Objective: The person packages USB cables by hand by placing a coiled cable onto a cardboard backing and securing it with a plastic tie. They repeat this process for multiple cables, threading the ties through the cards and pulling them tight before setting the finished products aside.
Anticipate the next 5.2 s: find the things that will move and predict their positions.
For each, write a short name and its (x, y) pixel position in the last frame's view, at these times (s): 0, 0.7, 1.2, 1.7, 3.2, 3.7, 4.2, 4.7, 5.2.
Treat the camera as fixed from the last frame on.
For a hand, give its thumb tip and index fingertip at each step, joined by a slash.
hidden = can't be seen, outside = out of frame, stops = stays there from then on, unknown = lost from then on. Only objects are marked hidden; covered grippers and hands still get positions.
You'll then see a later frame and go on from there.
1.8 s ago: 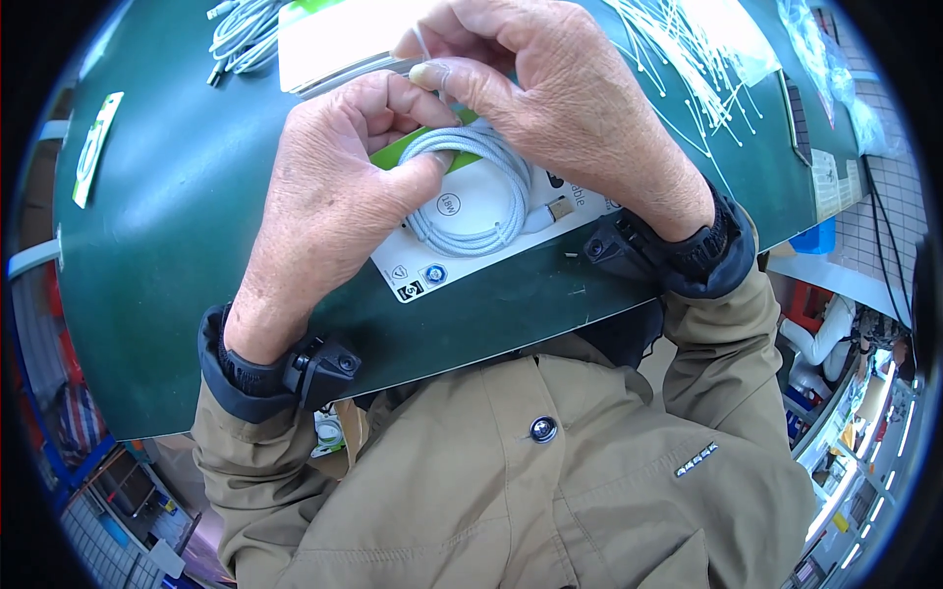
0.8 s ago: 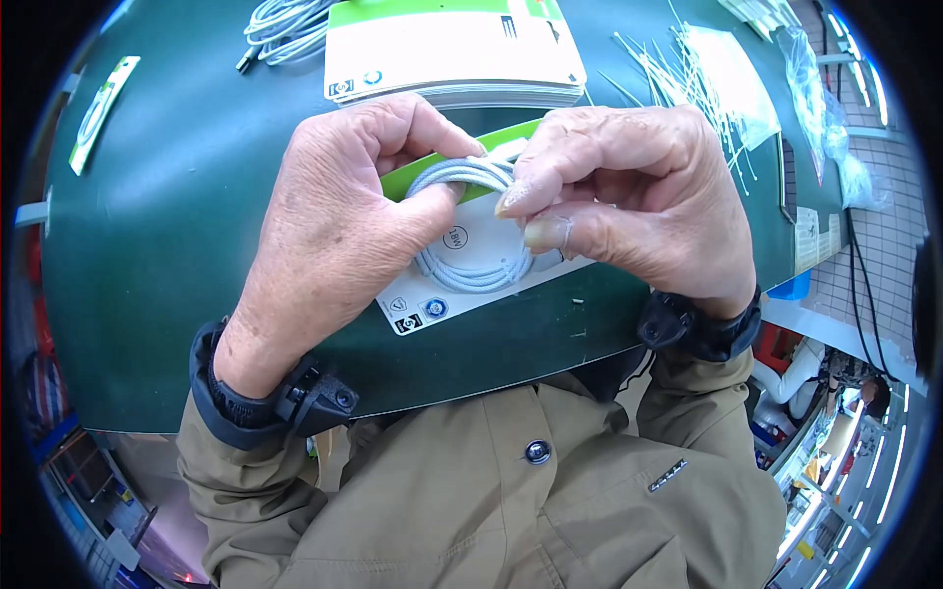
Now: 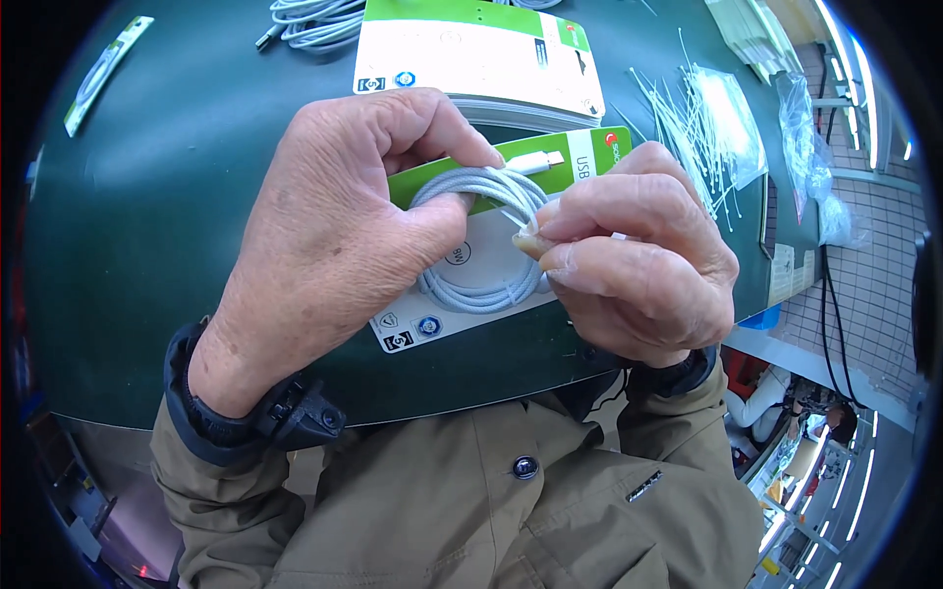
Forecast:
green and white backing card: (501, 240) (500, 244) (499, 250) (481, 266) (551, 241) (546, 262) (558, 267) (494, 82) (492, 112)
coiled white USB cable: (477, 240) (476, 245) (476, 249) (474, 244) (495, 250) (487, 259) (502, 265) (432, 135) (462, 155)
white plastic zip tie: (523, 225) (509, 196) (498, 190) (498, 181) (489, 185) (496, 171) (476, 189) hidden hidden
left hand: (447, 203)/(484, 171) (447, 209)/(481, 181) (466, 211)/(481, 190) (503, 207)/(494, 179) (453, 207)/(503, 170) (451, 253)/(524, 215) (460, 251)/(519, 226) (405, 112)/(393, 34) (434, 114)/(423, 55)
right hand: (531, 253)/(554, 258) (524, 241)/(537, 242) (511, 229)/(500, 222) (508, 206)/(472, 207) (530, 255)/(517, 159) (524, 165)/(539, 159) (515, 172)/(522, 173) (624, 95)/(579, 66) (533, 136)/(491, 89)

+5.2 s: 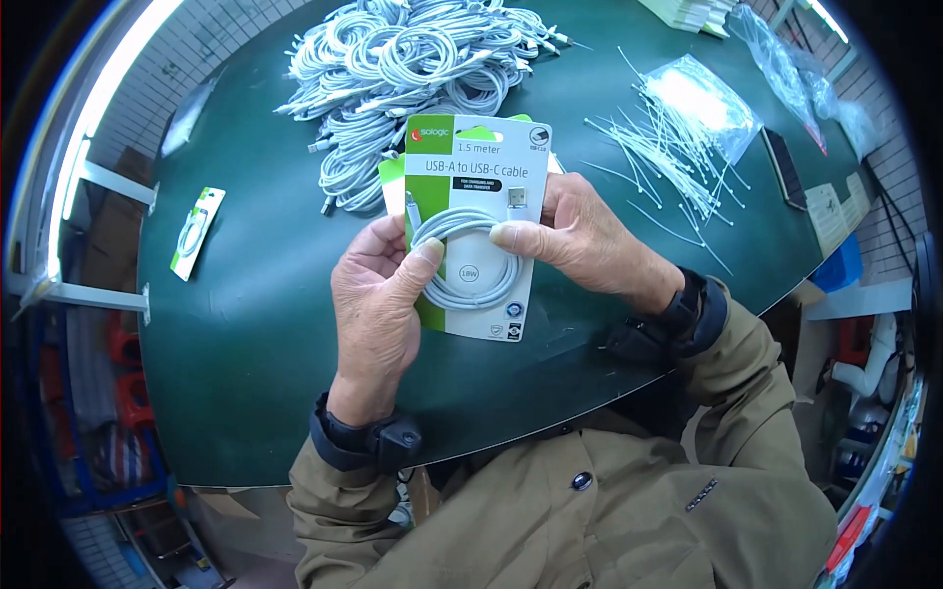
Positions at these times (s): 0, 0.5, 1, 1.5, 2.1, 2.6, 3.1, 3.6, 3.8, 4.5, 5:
green and white backing card: (474, 225) (472, 221) (494, 202) (493, 191) (491, 203) (500, 186) (501, 246) (510, 264) (509, 266) (508, 260) (477, 229)
coiled white USB cable: (467, 259) (471, 267) (487, 228) (479, 224) (475, 247) (489, 228) (493, 271) (498, 280) (499, 282) (496, 281) (482, 245)
left hand: (440, 242)/(425, 202) (470, 240)/(465, 214) (463, 216)/(439, 180) (454, 223)/(431, 179) (464, 224)/(451, 198) (477, 226)/(440, 187) (476, 260)/(478, 215) (473, 274)/(478, 228) (472, 275)/(475, 234) (471, 270)/(475, 242) (456, 227)/(378, 166)
right hand: (495, 234)/(470, 210) (481, 250)/(460, 219) (502, 206)/(488, 175) (504, 210)/(495, 173) (495, 240)/(483, 197) (517, 207)/(499, 166) (532, 220)/(501, 192) (527, 241)/(508, 225) (527, 238)/(510, 221) (521, 237)/(514, 212) (516, 218)/(502, 170)

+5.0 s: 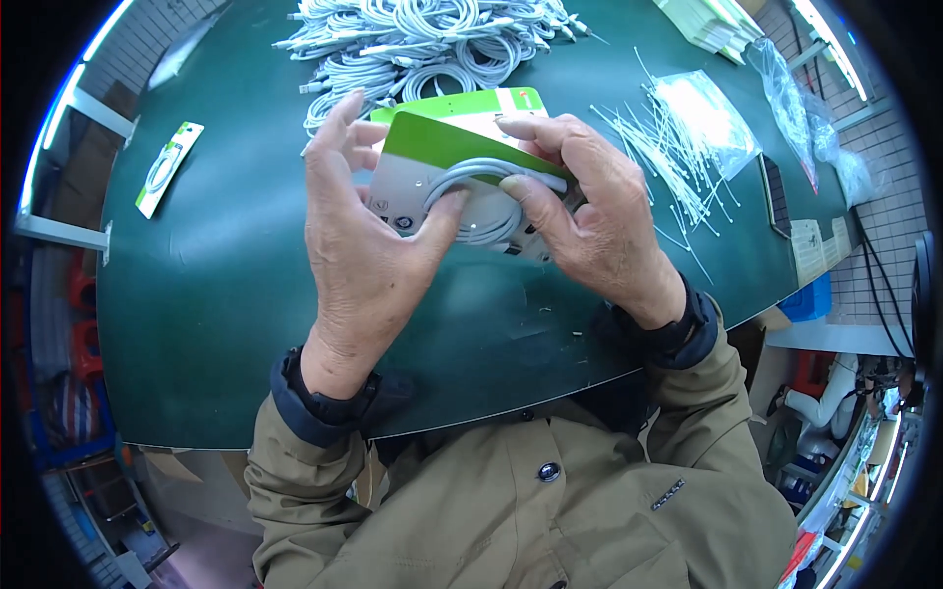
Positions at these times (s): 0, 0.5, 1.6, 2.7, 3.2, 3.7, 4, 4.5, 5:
green and white backing card: (471, 184) (467, 189) (432, 172) (422, 161) (417, 171) (421, 168) (420, 170) (429, 169) (417, 176)
coiled white USB cable: (474, 202) (472, 194) (434, 189) hidden hidden hidden hidden hidden hidden
white plastic zip tie: hidden hidden hidden (609, 189) (547, 230) (570, 219) (572, 214) (571, 196) (522, 244)
left hand: (447, 180)/(378, 99) (446, 184)/(418, 150) (400, 189)/(382, 149) (435, 198)/(422, 163) (450, 214)/(431, 191) (449, 207)/(428, 193) (454, 209)/(435, 192) (456, 210)/(436, 197) (460, 234)/(456, 226)
right hand: (514, 180)/(510, 127) (516, 178)/(505, 118) (559, 168)/(569, 170) (564, 184)/(578, 163) (527, 237)/(541, 210) (527, 220)/(538, 200) (527, 221)/(535, 196) (524, 207)/(535, 187) (500, 244)/(503, 233)

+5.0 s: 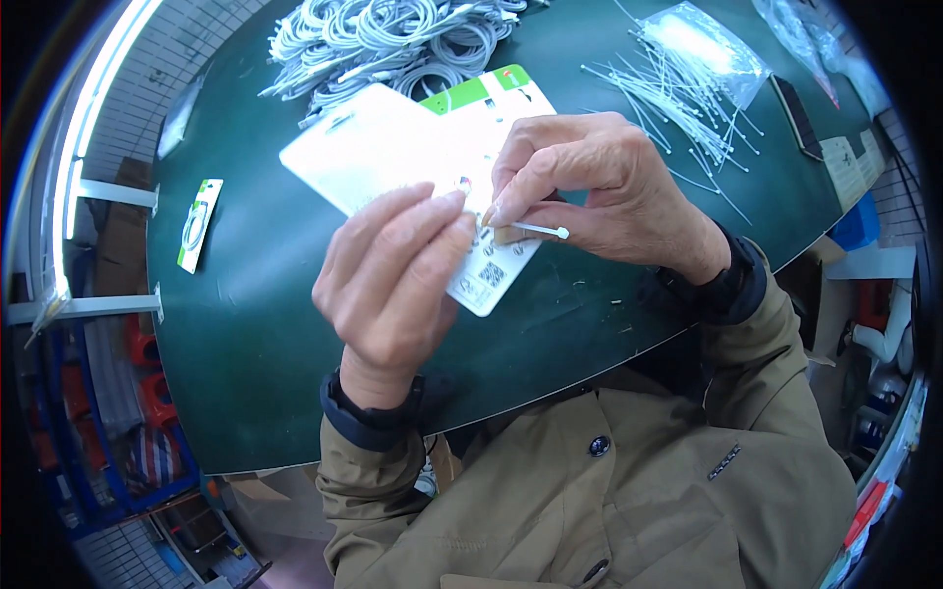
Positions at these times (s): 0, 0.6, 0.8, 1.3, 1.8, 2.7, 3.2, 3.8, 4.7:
green and white backing card: (413, 188) (536, 284) (444, 210) (471, 230) (468, 202) (460, 198) (474, 205) (491, 218) hidden
coiled white USB cable: hidden hidden (471, 238) (478, 227) (488, 213) (480, 202) (486, 212) (507, 222) hidden
white plastic zip tie: (528, 228) (537, 205) (419, 120) (476, 236) (501, 214) (509, 230) (523, 211) (495, 169) (485, 189)
left hand: (469, 232)/(459, 226) (525, 279)/(512, 262) (399, 211)/(403, 194) (408, 187)/(426, 163) (457, 204)/(443, 158) (436, 194)/(423, 154) (454, 201)/(439, 158) (473, 208)/(457, 165) unknown
right hand: (508, 233)/(505, 222) (536, 259)/(523, 238) (545, 161)/(535, 125) (505, 214)/(471, 215) (496, 200)/(495, 191) (504, 254)/(517, 235) (498, 221)/(516, 199) (509, 179)/(488, 159) (518, 198)/(495, 192)

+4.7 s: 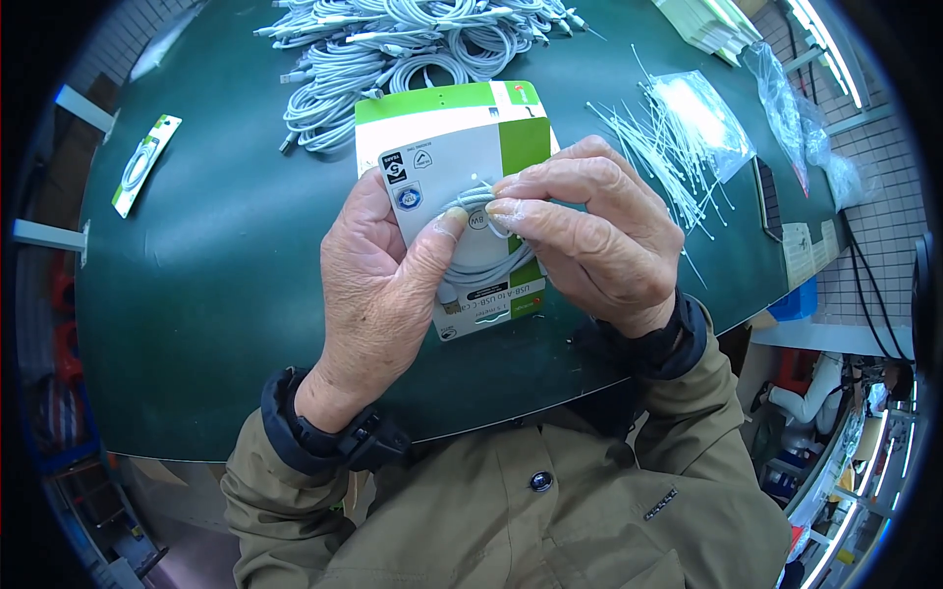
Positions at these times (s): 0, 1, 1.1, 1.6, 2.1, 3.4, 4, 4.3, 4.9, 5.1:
green and white backing card: hidden (476, 241) (478, 243) (518, 252) (543, 254) (427, 230) (449, 243) (477, 218) (516, 177) (503, 184)
coiled white USB cable: hidden (493, 259) (494, 261) (523, 277) (532, 285) (435, 223) (461, 242) (467, 205) (498, 161) (490, 174)
white plastic zip tie: (486, 199) (503, 228) (504, 232) (499, 253) (511, 260) hidden hidden (447, 148) (496, 112) (481, 120)
right hand: (513, 217)/(504, 206) (511, 220)/(500, 200) (510, 217)/(496, 195) (511, 179)/(497, 173) (524, 202)/(506, 199) (475, 201)/(483, 137) (480, 193)/(453, 191) (493, 156)/(462, 162) (532, 124)/(498, 122) (530, 132)/(499, 130)

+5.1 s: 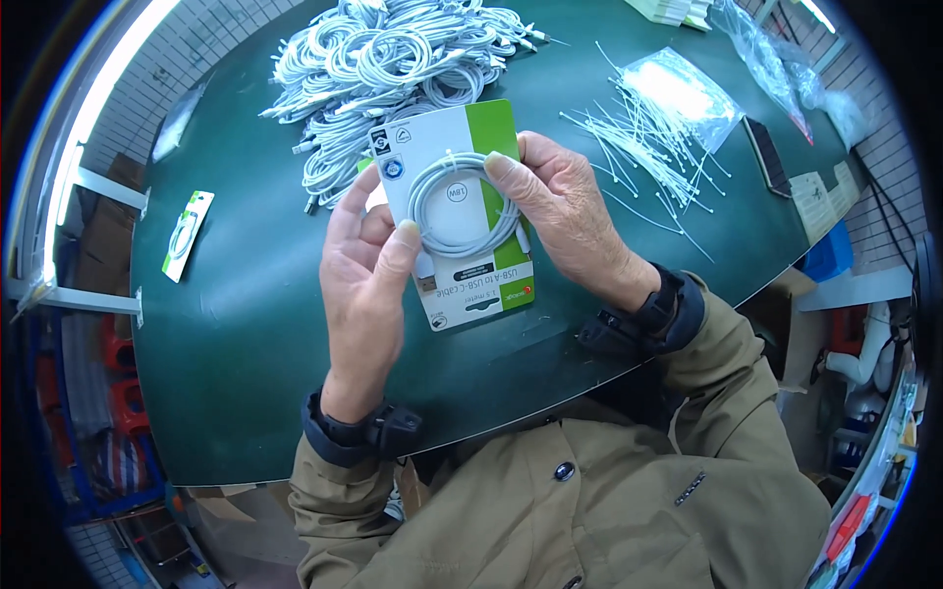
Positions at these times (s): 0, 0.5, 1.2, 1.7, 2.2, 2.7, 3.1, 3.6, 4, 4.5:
green and white backing card: (454, 215) (454, 222) (432, 226) (432, 234) (209, 244) (196, 242) stops
coiled white USB cable: (463, 205) (458, 213) (435, 214) (423, 216) (203, 226) (195, 245) stops
white plastic zip tie: (451, 161) (446, 171) (417, 171) hidden hidden hidden hidden hidden hidden hidden
coiled white USB cable: hidden hidden hidden hidden hidden (335, 182) (337, 180) (259, 188) (399, 240) (435, 250)
left hand: (424, 229)/(383, 165) (427, 218)/(419, 188) (413, 218)/(398, 196) (412, 227)/(399, 203) (205, 257)/(204, 246) (268, 223)/(252, 209) (331, 186)/(317, 167) (233, 164)/(248, 174) (354, 185)/(375, 189) (438, 231)/(423, 247)
right hand: (491, 160)/(472, 163) (478, 184)/(477, 153) (469, 198)/(478, 115) (469, 209)/(457, 164) (474, 205)/(458, 178) (470, 217)/(455, 207) (470, 222)/(460, 218) (470, 228)/(459, 224) (458, 231)/(434, 216) (479, 206)/(455, 229)

